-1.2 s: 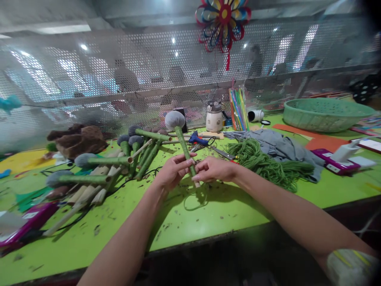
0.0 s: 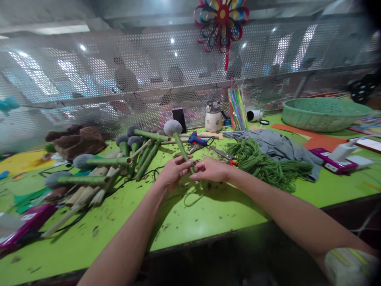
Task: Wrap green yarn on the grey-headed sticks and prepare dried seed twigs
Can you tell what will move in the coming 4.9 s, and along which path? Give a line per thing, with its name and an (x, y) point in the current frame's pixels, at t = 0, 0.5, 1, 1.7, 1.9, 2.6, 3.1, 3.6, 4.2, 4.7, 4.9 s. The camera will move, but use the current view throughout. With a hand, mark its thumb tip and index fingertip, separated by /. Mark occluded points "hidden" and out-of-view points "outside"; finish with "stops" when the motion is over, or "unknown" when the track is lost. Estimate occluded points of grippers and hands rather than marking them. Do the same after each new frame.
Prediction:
right hand: (191, 179)/(200, 181) (192, 179)/(198, 182) (192, 179)/(195, 183) (191, 181)/(199, 182) (191, 179)/(196, 184) (190, 178)/(199, 182) (190, 180)/(198, 183) (191, 179)/(198, 182) (192, 162)/(195, 180) (194, 178)/(196, 181) (195, 179)/(195, 182)

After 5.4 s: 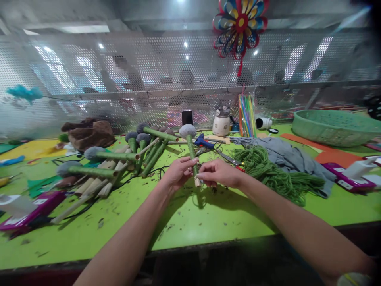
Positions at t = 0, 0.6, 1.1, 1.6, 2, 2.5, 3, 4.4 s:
grey-headed stick wrapped in green yarn: (192, 153) (183, 145) (184, 141) (195, 162) (182, 206) outside (194, 279) outside
green yarn strand: (199, 198) (199, 179) (207, 181) (246, 201) (248, 214) (252, 259) (217, 270) (236, 248)
left hand: (200, 162)/(197, 162) (192, 149)/(192, 150) (195, 139)/(195, 139) (230, 162)/(226, 160) (235, 195)/(232, 193) (233, 265)/(237, 240) unknown
right hand: (198, 178)/(201, 182) (205, 174)/(197, 161) (212, 170)/(210, 154) (278, 179)/(272, 165) (283, 196)/(270, 185) (265, 218)/(250, 214) (221, 211)/(221, 226) (240, 239)/(233, 228)

